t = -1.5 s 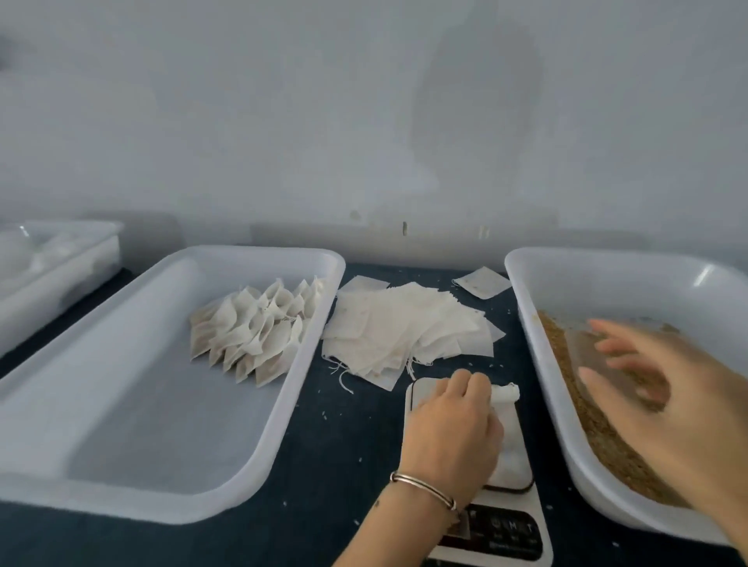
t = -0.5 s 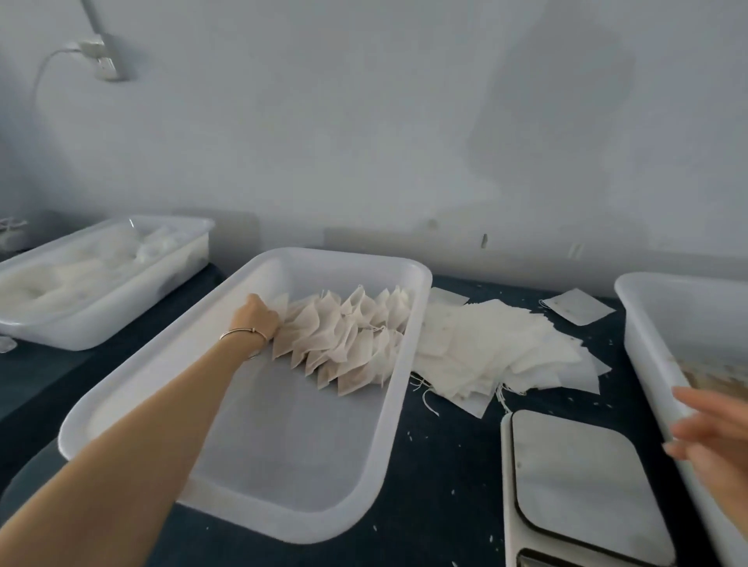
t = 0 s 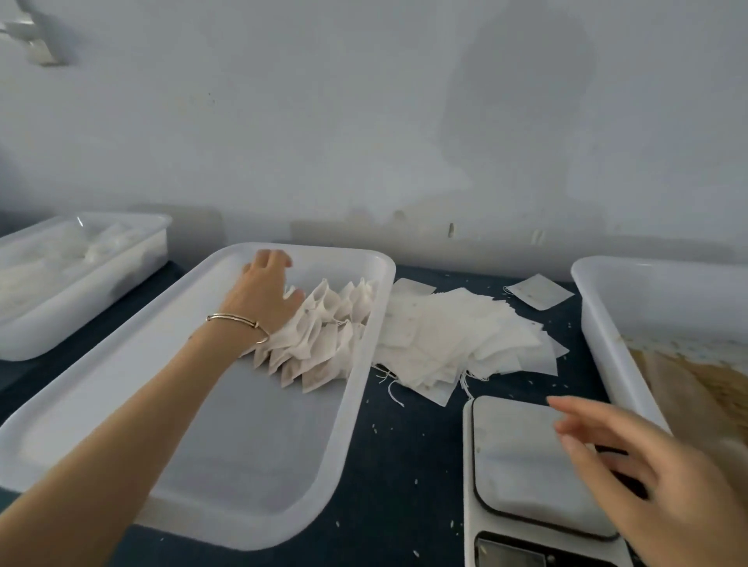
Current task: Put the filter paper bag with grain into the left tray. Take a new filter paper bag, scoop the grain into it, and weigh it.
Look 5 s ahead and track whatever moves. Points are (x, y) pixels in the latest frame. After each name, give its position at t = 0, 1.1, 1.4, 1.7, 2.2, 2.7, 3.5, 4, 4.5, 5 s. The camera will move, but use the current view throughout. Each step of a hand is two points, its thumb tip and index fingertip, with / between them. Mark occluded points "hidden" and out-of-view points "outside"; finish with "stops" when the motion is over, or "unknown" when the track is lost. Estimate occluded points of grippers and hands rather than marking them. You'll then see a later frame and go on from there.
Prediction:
white filter paper bag: hidden (413, 331) (430, 343) (516, 447) (579, 475) (568, 472) (547, 495) (573, 500) (547, 444) (536, 430)
clear plastic scoop: (692, 409) (692, 409) (692, 409) (692, 409) (692, 409) (692, 409) (692, 409) (692, 409) (723, 435) outside
left hand: (298, 286)/(287, 267) (427, 355)/(422, 365) (443, 370)/(450, 397) (551, 489)/(540, 517) (595, 502)/(574, 495) (548, 472)/(556, 486) (594, 552)/(596, 519) (578, 514)/(605, 497) (562, 457)/(570, 435) (548, 443)/(558, 414)
right hand: (556, 445)/(538, 405) (537, 483)/(519, 452) (529, 462)/(531, 414) (551, 440)/(512, 442) (547, 471)/(571, 507) (548, 484)/(549, 507) (566, 521)/(571, 546) (560, 471)/(583, 499) (703, 481)/outside outside

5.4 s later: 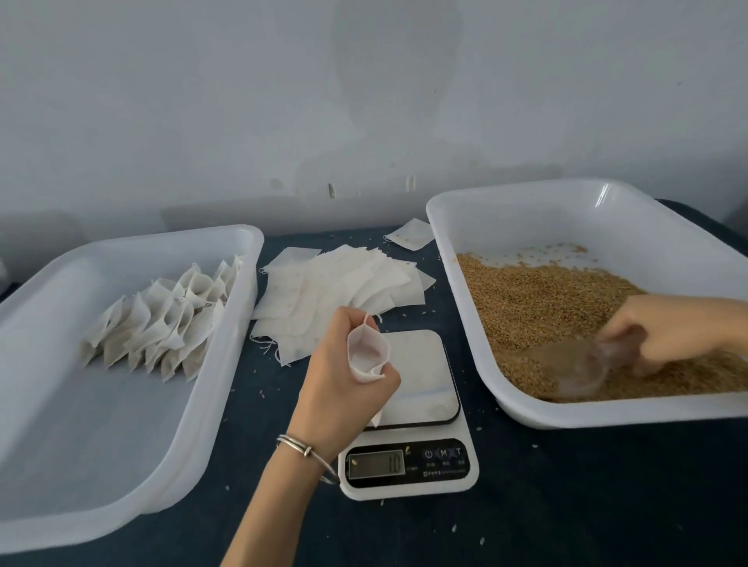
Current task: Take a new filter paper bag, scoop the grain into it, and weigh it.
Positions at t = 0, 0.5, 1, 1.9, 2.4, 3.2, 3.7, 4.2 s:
white filter paper bag: (368, 358) (369, 361) (374, 357) (387, 362) (389, 363) (386, 364) (387, 362) (402, 360)
clear plastic scoop: (582, 362) (622, 337) (600, 305) (470, 304) (461, 299) (457, 296) (465, 297) (477, 296)
left hand: (387, 367)/(381, 337) (386, 370)/(380, 341) (392, 367)/(386, 336) (408, 372)/(400, 327) (412, 368)/(401, 329) (411, 365)/(401, 327) (408, 367)/(403, 327) (415, 369)/(415, 330)
right hand: (640, 375)/(591, 367) (698, 364)/(643, 342) (658, 356)/(613, 306) (534, 300)/(486, 289) (530, 279)/(466, 275) (527, 274)/(467, 268) (536, 275)/(476, 270) (554, 260)/(484, 268)

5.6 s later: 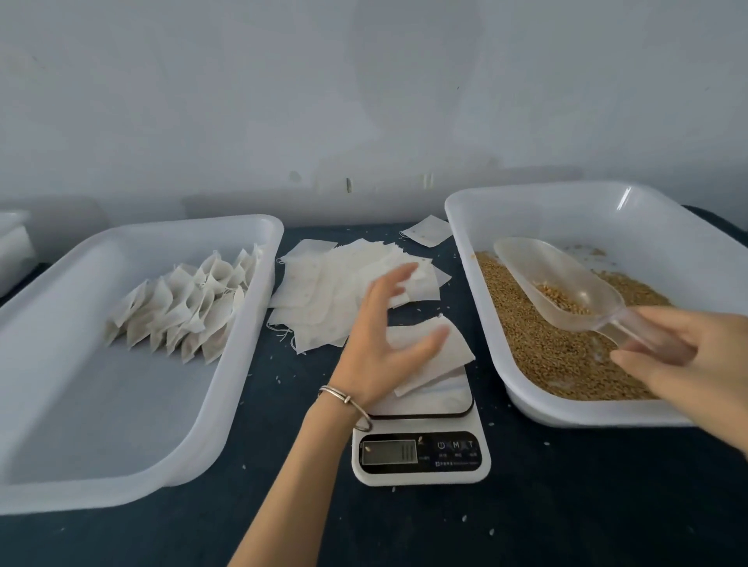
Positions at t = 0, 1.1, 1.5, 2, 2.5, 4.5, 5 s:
white filter paper bag: (432, 354) (432, 354) (422, 353) (408, 357) (413, 359) (428, 361) (325, 336)
clear plastic scoop: (584, 298) (584, 301) (564, 296) (513, 294) (501, 295) hidden (552, 313)
left hand: (449, 329)/(424, 269) (455, 302)/(476, 302) (427, 309)/(415, 330) (401, 323)/(399, 305) (403, 315)/(411, 307) unknown
right hand: (602, 363)/(593, 315) (605, 371)/(591, 323) (605, 366)/(580, 302) (571, 307)/(543, 283) (557, 296)/(508, 279) unknown

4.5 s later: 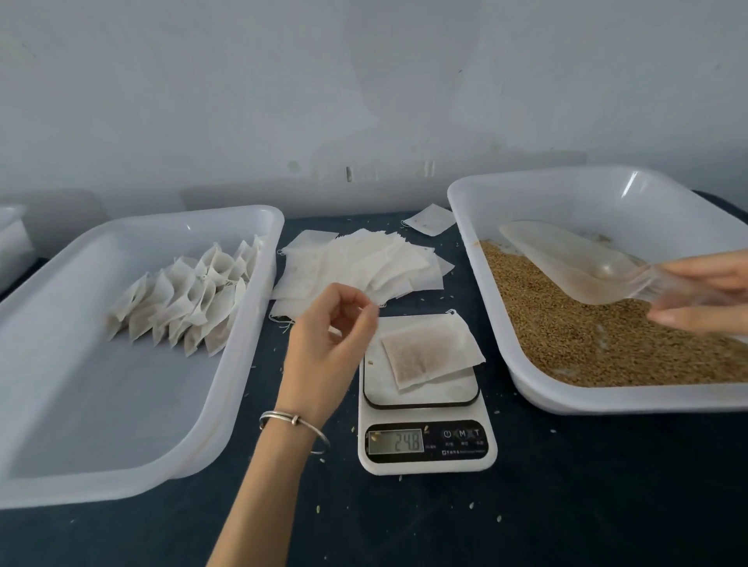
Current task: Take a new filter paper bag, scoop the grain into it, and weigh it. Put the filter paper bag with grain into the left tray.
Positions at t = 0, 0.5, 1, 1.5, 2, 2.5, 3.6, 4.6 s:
white filter paper bag: (431, 351) (328, 327) (172, 291) (213, 342) stops
white filter paper bag: hidden hidden hidden hidden hidden (340, 318) (332, 294) (387, 314)

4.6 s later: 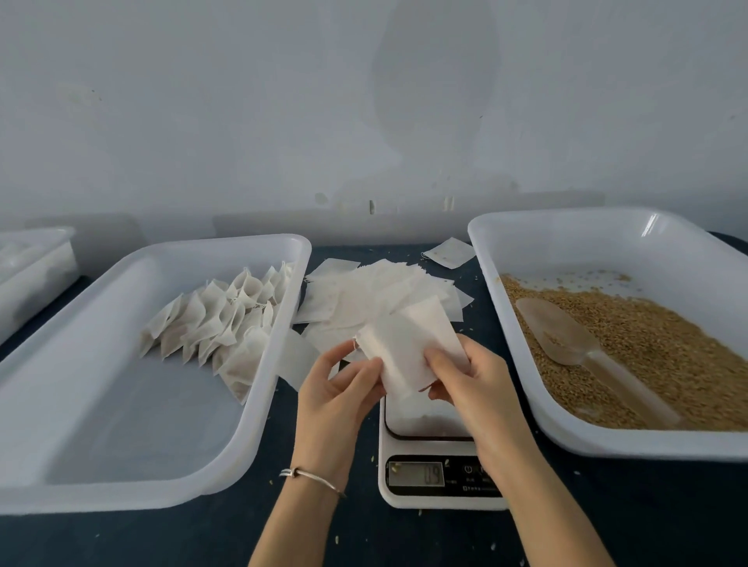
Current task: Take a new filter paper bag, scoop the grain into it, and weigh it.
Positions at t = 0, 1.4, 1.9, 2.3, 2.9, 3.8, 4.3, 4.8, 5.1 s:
white filter paper bag: (411, 345) (409, 374) (415, 404) (426, 400) (392, 378) (399, 381) (393, 385) (405, 384) (412, 371)
clear plastic scoop: (580, 350) (580, 350) (580, 350) (580, 350) (575, 346) (612, 386) (552, 332) (637, 328) (623, 307)
left hand: (380, 364)/(363, 339) (406, 404)/(412, 406) (435, 411)/(445, 379) (445, 415)/(449, 366) (411, 391)/(407, 361) (424, 391)/(412, 361) (419, 396)/(407, 366) (428, 396)/(419, 366) (435, 387)/(427, 358)
right hand: (426, 342)/(421, 334) (435, 379)/(445, 383) (434, 397)/(414, 395) (425, 386)/(417, 418) (576, 339)/(599, 334) (644, 403)/(640, 399) (567, 342)/(592, 358) (666, 350)/(668, 340) (668, 337)/(642, 313)

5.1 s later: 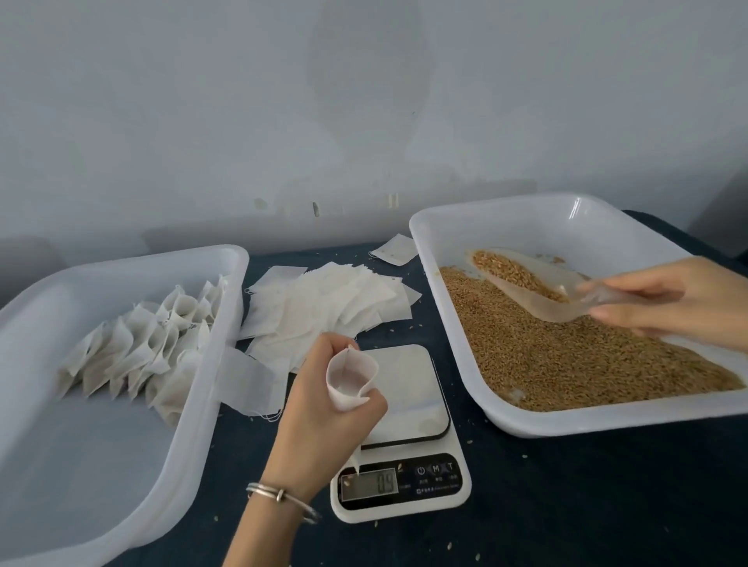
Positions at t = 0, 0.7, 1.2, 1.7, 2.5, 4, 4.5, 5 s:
white filter paper bag: (351, 381) (385, 369) (387, 371) (386, 369) (385, 372) (409, 381) stops
clear plastic scoop: (549, 292) (464, 331) (456, 323) (439, 317) (440, 318) hidden hidden hidden
left hand: (375, 395)/(365, 366) (390, 386)/(385, 349) (399, 390)/(390, 354) (397, 384)/(385, 351) (397, 380)/(387, 349) unknown
right hand: (587, 320)/(567, 296) (528, 340)/(466, 313) (521, 326)/(456, 301) (483, 321)/(446, 311) (488, 317)/(445, 306) unknown

